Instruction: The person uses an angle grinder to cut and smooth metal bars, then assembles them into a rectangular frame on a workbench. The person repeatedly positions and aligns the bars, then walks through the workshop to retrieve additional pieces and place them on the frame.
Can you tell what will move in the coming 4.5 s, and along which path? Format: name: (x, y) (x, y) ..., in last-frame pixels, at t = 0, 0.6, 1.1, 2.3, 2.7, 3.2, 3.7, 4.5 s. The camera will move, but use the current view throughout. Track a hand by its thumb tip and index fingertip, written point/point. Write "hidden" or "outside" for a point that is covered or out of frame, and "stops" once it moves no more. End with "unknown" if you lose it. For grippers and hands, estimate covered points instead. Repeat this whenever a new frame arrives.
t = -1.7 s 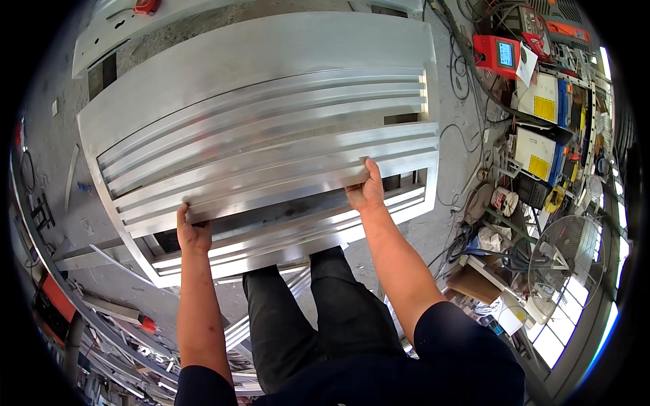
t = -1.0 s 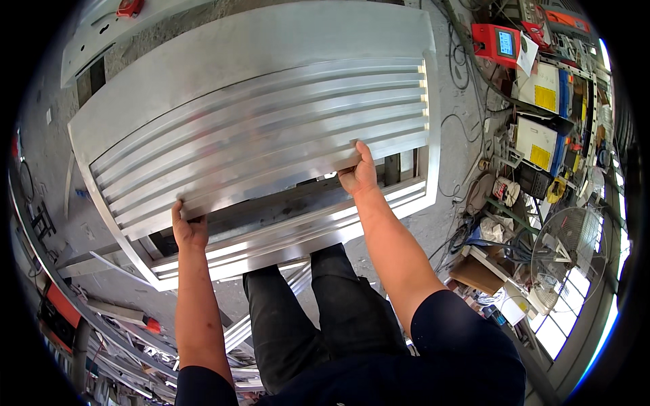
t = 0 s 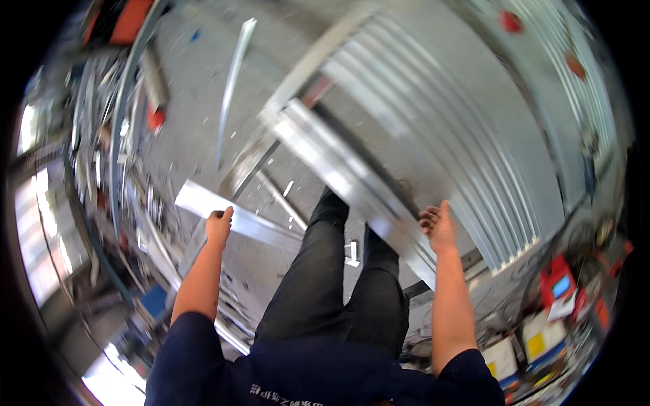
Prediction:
ribbed aluminum panel: (272, 235) (258, 224) (210, 208) (404, 216) (391, 194) (390, 198) (389, 194) (399, 193)
left hand: (232, 208)/(229, 216) (192, 202)/(204, 204) (159, 167)/(180, 172) (413, 221)/(398, 187) (402, 183)/(391, 154) (401, 181)/(392, 154) (399, 177)/(390, 149) (393, 165)/(390, 139)
right hand: (449, 201)/(430, 210) (378, 228)/(372, 239) (245, 247)/(261, 214) (439, 264)/(459, 254) (434, 226)/(452, 224) (436, 225)/(455, 219) (436, 219)/(454, 214) (430, 211)/(449, 213)

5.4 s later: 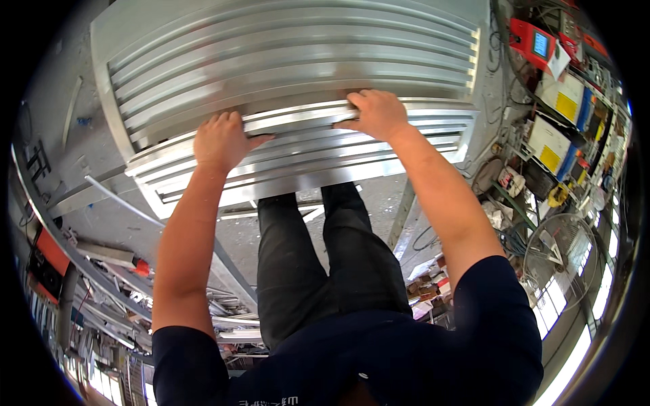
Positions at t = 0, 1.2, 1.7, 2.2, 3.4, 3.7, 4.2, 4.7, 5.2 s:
ribbed aluminum panel: (303, 137) (301, 136) (283, 139) (293, 130) (292, 135) stops
left hand: (268, 137)/(234, 127) (270, 135)/(236, 128) (284, 145)/(260, 130) (276, 130)/(269, 122) (265, 141)/(259, 135) (264, 143)/(259, 136) (262, 143)/(259, 132) (260, 144)/(259, 135) (258, 138)/(257, 132)
right hand: (339, 126)/(356, 105) (336, 125)/(355, 105) (361, 126)/(360, 100) (358, 109)/(360, 93) (337, 92)/(334, 79) stops

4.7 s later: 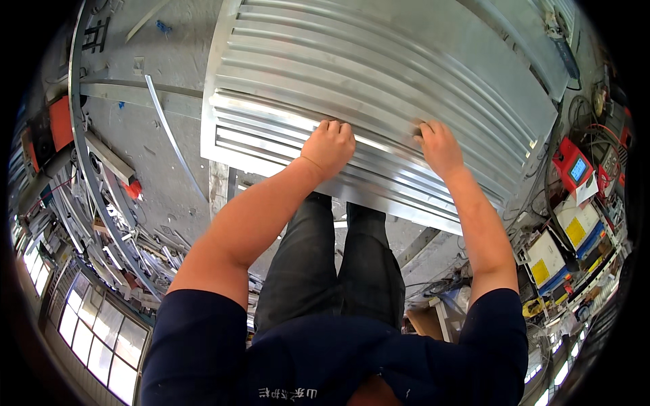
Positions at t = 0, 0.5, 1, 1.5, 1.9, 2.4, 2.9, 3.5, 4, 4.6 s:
left hand: (337, 145)/(340, 137) (338, 139)/(340, 133) (338, 139)/(340, 132) (340, 141)/(348, 130) (338, 139)/(345, 129) (331, 125)/(335, 91) (323, 155)/(326, 127) (293, 204)/(286, 198) (241, 271)/(238, 269) (184, 257)/(187, 249)
right hand: (418, 140)/(421, 129) (418, 140)/(421, 129) (418, 140)/(421, 128) (418, 139)/(421, 128) (416, 137)/(419, 127) (411, 137)/(419, 114) (384, 207)/(391, 209) (395, 198)/(405, 198) (415, 237)/(423, 229) (327, 199)/(338, 193)

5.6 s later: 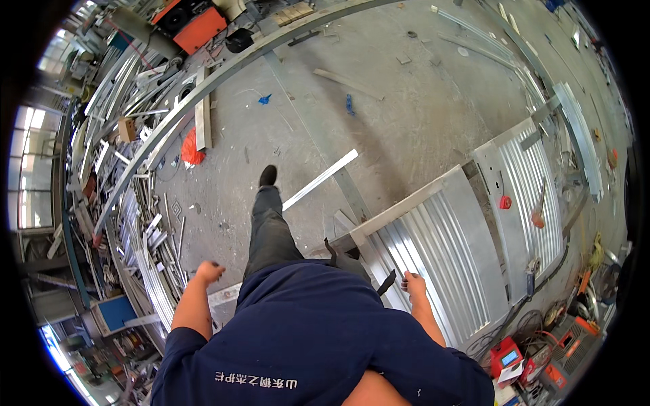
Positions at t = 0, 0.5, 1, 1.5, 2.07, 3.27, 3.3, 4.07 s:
left hand: (224, 268)/(222, 271) (239, 166)/(236, 169) (214, 125)/(211, 128) (283, 24)/(285, 23) (250, 32)/(245, 37) outside outside outside
right hand: (407, 271)/(405, 275) (380, 248)/(385, 254) (399, 220)/(404, 231) (429, 131)/(432, 143) (412, 45)/(414, 53) outside outside outside

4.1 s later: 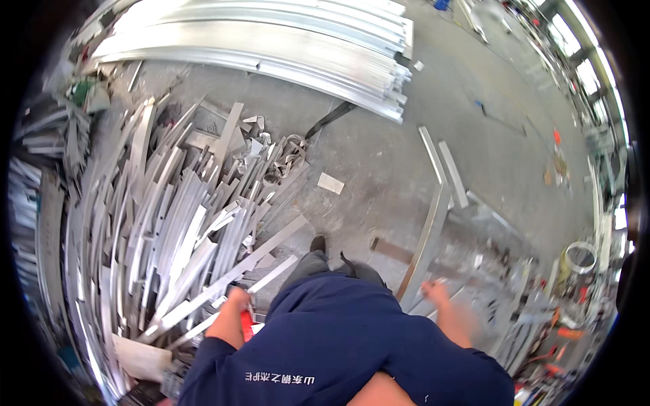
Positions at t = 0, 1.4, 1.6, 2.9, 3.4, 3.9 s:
left hand: (252, 301)/(248, 299) (200, 55)/(198, 63) (188, 61)/(185, 69) (134, 84)/(136, 87) (121, 90)/(125, 90) (93, 125)/(97, 126)
right hand: (425, 284)/(426, 287) (305, 28)/(308, 29) (285, 20)/(289, 21) (153, 30)/(156, 29) (112, 59)/(114, 59) (92, 90)/(94, 88)

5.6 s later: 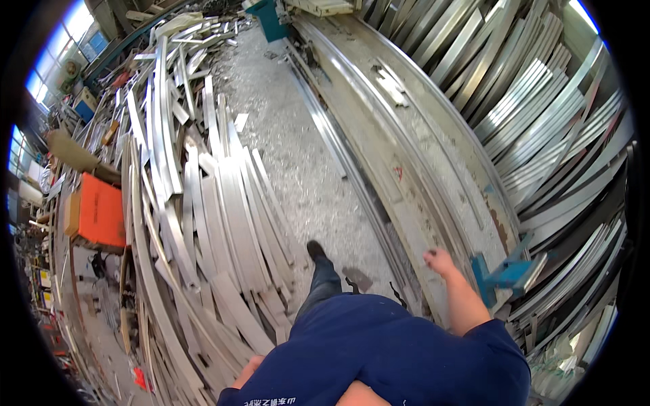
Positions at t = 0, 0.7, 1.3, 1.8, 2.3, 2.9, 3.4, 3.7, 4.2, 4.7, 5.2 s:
left hand: (273, 355)/(270, 361) (232, 186)/(230, 193) (221, 135)/(218, 141) (235, 35)/(233, 37) (252, 9)/(251, 6) (252, 10)/(255, 6) (262, 25)/(264, 24) (263, 36)/(263, 36) (345, 87)/(347, 89) (387, 185)/(389, 185) (415, 300)/(417, 300)
right hand: (423, 257)/(425, 259) (370, 153)/(377, 159) (325, 76)/(330, 81) (313, 61)/(316, 65) (295, 41)/(298, 46) (237, 58)/(236, 65) (222, 98)/(219, 108) (228, 98)/(227, 107) (203, 120)/(202, 120) (240, 188)/(235, 186) (261, 275)/(255, 269)

